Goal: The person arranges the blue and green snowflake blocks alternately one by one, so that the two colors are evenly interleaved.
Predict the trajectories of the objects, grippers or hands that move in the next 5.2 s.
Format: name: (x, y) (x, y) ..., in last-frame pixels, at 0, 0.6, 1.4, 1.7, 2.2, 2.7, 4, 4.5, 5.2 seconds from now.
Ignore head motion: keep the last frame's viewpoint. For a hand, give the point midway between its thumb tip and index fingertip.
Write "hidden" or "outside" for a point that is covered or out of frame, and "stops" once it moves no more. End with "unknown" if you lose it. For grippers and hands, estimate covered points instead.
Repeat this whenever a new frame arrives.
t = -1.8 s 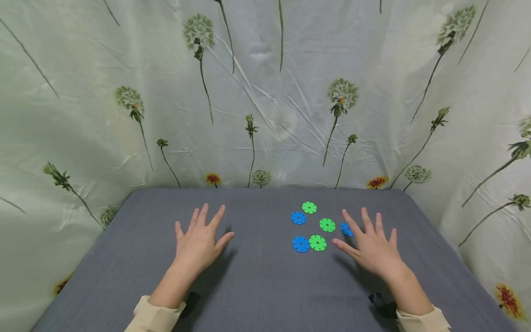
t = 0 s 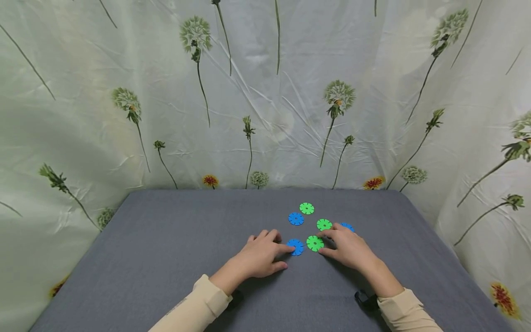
blue snowflake block: (295, 247) (288, 249) (288, 249) (289, 249) (288, 250) (265, 228) (210, 218) stops
left hand: (290, 261) (286, 253) (287, 253) (289, 252) (289, 256) (265, 232) (209, 221) stops

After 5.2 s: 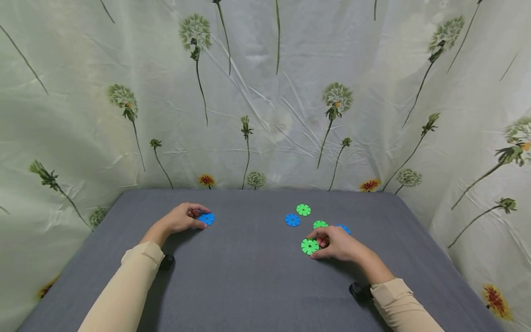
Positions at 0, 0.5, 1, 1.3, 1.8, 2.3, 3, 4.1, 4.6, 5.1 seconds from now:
green snowflake block: (310, 246) (310, 246) (308, 243) (294, 233) (260, 223) (240, 220) (228, 220) (225, 218) (225, 218) (225, 222)
right hand: (308, 252) (308, 252) (304, 250) (291, 239) (257, 227) (235, 223) (223, 222) stops

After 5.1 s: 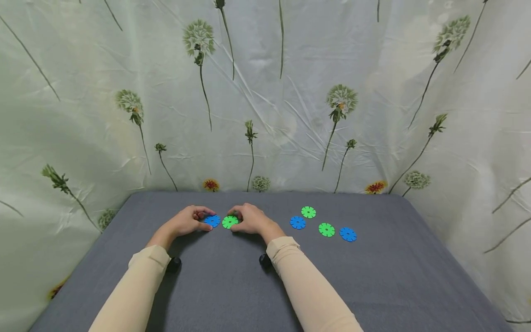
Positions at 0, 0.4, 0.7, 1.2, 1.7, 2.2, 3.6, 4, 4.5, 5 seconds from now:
left hand: (211, 224) (210, 227) (211, 227) (214, 225) (228, 226) stops
right hand: (225, 223) (231, 223) (245, 219) (273, 216) (291, 221) (295, 227) stops

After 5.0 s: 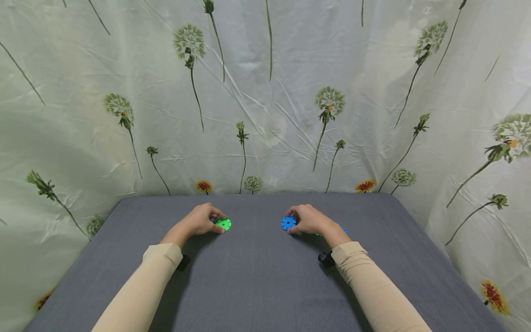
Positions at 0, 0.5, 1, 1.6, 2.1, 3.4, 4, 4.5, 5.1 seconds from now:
blue snowflake block: (289, 223) (278, 222) (264, 223) (247, 225) (243, 225) stops
right hand: (284, 226) (273, 225) (258, 226) (242, 227) (237, 228) (236, 227) (237, 227) (237, 226) (253, 218)

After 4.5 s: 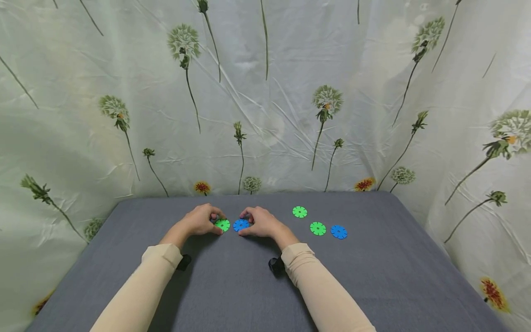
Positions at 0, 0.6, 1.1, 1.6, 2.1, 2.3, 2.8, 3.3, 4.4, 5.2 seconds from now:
left hand: (221, 228) (224, 226) (233, 224) (241, 226) stops
right hand: (236, 227) (252, 219) (275, 211) (292, 210) (296, 213) (296, 213) (296, 213) (296, 214) (296, 217) (289, 217)

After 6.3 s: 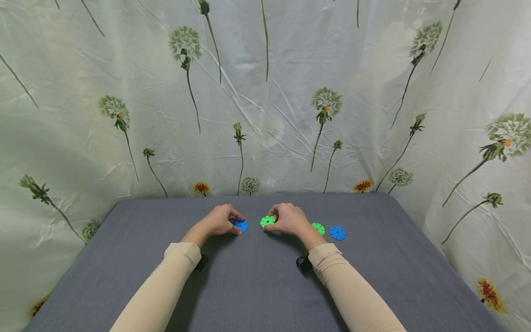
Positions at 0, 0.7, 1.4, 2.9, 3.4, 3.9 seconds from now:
green snowflake block: (268, 221) (259, 224) stops
left hand: (240, 229) (240, 229) (240, 229) (243, 228) (250, 227) (255, 228)
right hand: (263, 225) (253, 227) (254, 228) (291, 219) (323, 227) (336, 234)

